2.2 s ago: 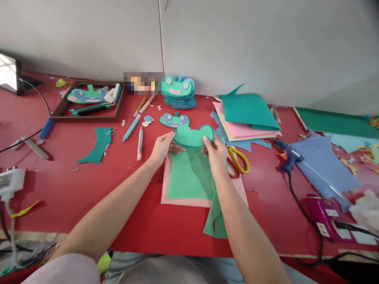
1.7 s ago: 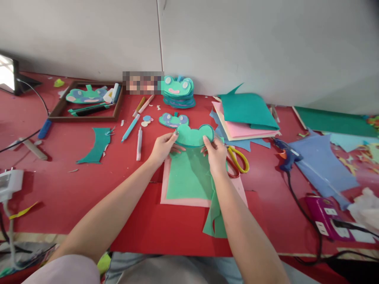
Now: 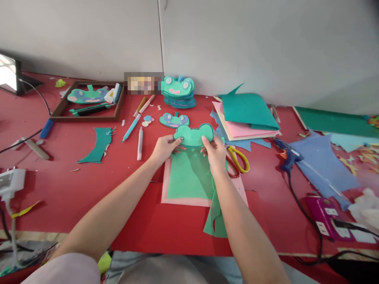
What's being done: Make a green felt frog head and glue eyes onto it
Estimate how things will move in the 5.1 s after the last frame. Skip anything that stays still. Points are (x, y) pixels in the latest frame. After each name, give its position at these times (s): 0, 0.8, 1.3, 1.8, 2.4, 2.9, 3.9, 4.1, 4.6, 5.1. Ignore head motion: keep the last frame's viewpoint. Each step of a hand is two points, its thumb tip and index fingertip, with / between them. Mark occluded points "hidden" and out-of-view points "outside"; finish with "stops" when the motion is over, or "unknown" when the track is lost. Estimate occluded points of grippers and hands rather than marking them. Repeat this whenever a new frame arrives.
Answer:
green felt frog head with teal backing: (194, 136) (194, 136) (194, 136) (194, 137) (192, 139) (194, 141) (191, 150) (191, 150) (192, 151) (195, 146)
left hand: (185, 138)/(182, 143) (185, 139)/(182, 142) (185, 138)/(182, 142) (185, 138)/(182, 141) (185, 138)/(180, 142) (184, 137)/(181, 142) (186, 144)/(186, 144) (186, 144)/(185, 144) (187, 144)/(186, 144) (186, 142)/(175, 148)
right hand: (204, 137)/(205, 142) (205, 137)/(205, 145) (205, 137)/(205, 145) (205, 138)/(206, 145) (208, 137)/(209, 147) (208, 138)/(211, 148) (199, 141)/(199, 141) (199, 141)/(198, 141) (199, 141)/(199, 141) (206, 138)/(206, 138)

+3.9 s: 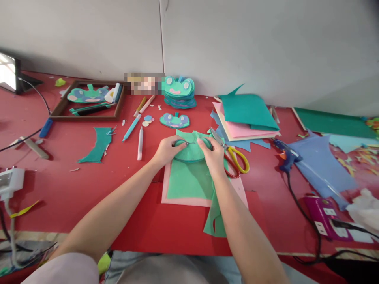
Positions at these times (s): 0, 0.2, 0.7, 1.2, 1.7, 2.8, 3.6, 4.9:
green felt frog head with teal backing: (192, 151) (192, 151) (192, 151) (195, 147) (194, 143) (195, 142) (193, 137) (196, 135)
left hand: (187, 145)/(186, 144) (186, 144)/(186, 144) (187, 145)/(186, 144) (186, 142)/(176, 148) (183, 138)/(173, 145) (185, 138)/(175, 147) (184, 137)/(178, 143) (182, 135)/(182, 131)
right hand: (200, 141)/(200, 141) (199, 141)/(199, 141) (200, 141)/(199, 141) (206, 139)/(206, 138) (209, 137)/(209, 143) (211, 137)/(211, 145) (209, 138)/(209, 143) (211, 136)/(208, 141)

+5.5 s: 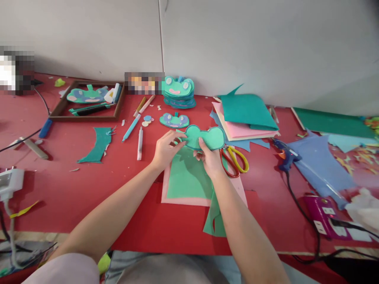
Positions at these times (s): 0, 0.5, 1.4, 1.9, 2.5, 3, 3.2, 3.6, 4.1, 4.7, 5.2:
green felt frog head with teal backing: (204, 139) (203, 140) (207, 138) (203, 139) (196, 137) (192, 139) (191, 139) (190, 140) (193, 140) (194, 136) (194, 137)
left hand: (185, 143)/(186, 139) (184, 140)/(184, 139) (160, 124)/(165, 136) (186, 138)/(185, 136) (187, 139)/(182, 141) (188, 144)/(182, 136) (187, 143)/(182, 135) (186, 141)/(181, 134) (183, 136)/(175, 143) (183, 138)/(181, 139) (183, 137)/(178, 143)
right hand: (200, 141)/(199, 142) (199, 140)/(198, 143) (204, 138)/(204, 139) (199, 139)/(198, 143) (208, 137)/(201, 145) (199, 140)/(197, 156) (198, 140)/(196, 157) (198, 140)/(197, 153) (208, 137)/(204, 146) (211, 137)/(208, 144) (210, 137)/(209, 145)

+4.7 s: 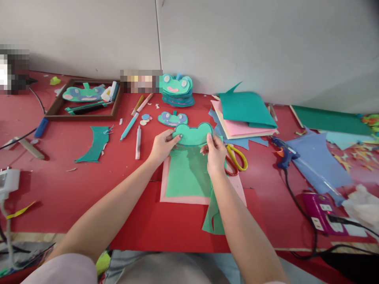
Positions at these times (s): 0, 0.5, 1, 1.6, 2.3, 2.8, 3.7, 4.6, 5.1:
green felt frog head with teal backing: (192, 135) (192, 136) (191, 136) (192, 135) (192, 134) (190, 137) (166, 123) (180, 131) (181, 131)
left hand: (182, 136)/(179, 138) (182, 136)/(177, 141) (180, 134)/(178, 133) (181, 135)/(173, 143) (178, 134)/(172, 124) (186, 147)/(193, 139) (164, 128)/(158, 129) (177, 131)/(175, 128) (177, 132)/(175, 127)
right hand: (210, 135)/(207, 142) (209, 136)/(207, 143) (207, 135)/(206, 144) (209, 135)/(207, 143) (206, 135)/(207, 143) (201, 138)/(204, 145) (199, 138)/(194, 136) (190, 144)/(193, 148) (186, 145)/(189, 144)

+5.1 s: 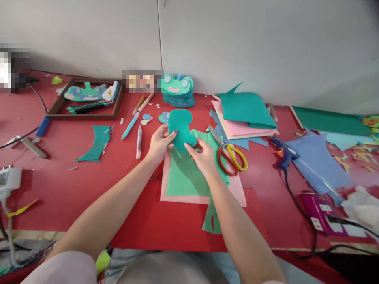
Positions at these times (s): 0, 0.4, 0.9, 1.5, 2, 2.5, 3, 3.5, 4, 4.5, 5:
green felt frog head with teal backing: (181, 131) (181, 131) (182, 132) (185, 134) (191, 142) (191, 142) (171, 123) (170, 123) (171, 124) (179, 129) (191, 133)
left hand: (177, 131)/(176, 126) (178, 132)/(176, 128) (179, 133)/(177, 128) (181, 135)/(179, 129) (188, 142)/(187, 136) (187, 142)/(186, 136) (168, 127)/(165, 124) (167, 127)/(164, 124) (168, 127)/(166, 124) (174, 134)/(175, 128) (180, 137)/(185, 129)
right hand: (186, 145)/(190, 144) (186, 146)/(184, 141) (189, 144)/(188, 143) (209, 137)/(207, 137) (194, 142)/(192, 141) (195, 141)/(193, 141) (221, 135)/(217, 138) (193, 145)/(190, 146) (163, 193)/(153, 192) (212, 133)/(196, 138) (199, 139)/(198, 130)

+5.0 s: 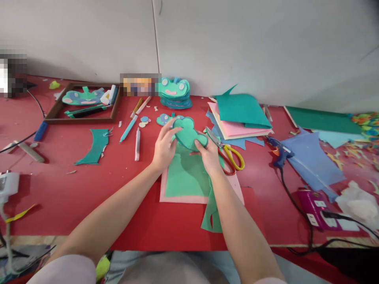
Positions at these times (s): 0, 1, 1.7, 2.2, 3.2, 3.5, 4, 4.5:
left hand: (179, 139)/(183, 130) (176, 136)/(176, 136) (177, 137)/(177, 136) (177, 135)/(173, 139) (179, 137)/(177, 137) (179, 137)/(177, 137) (178, 135)/(176, 135) (181, 137)/(179, 136)
right hand: (197, 140)/(196, 132) (201, 136)/(200, 135) (203, 135)/(201, 137) (200, 136)/(200, 139) (204, 137)/(203, 142) (203, 137)/(201, 138) (203, 137)/(201, 138) (219, 134)/(203, 133)

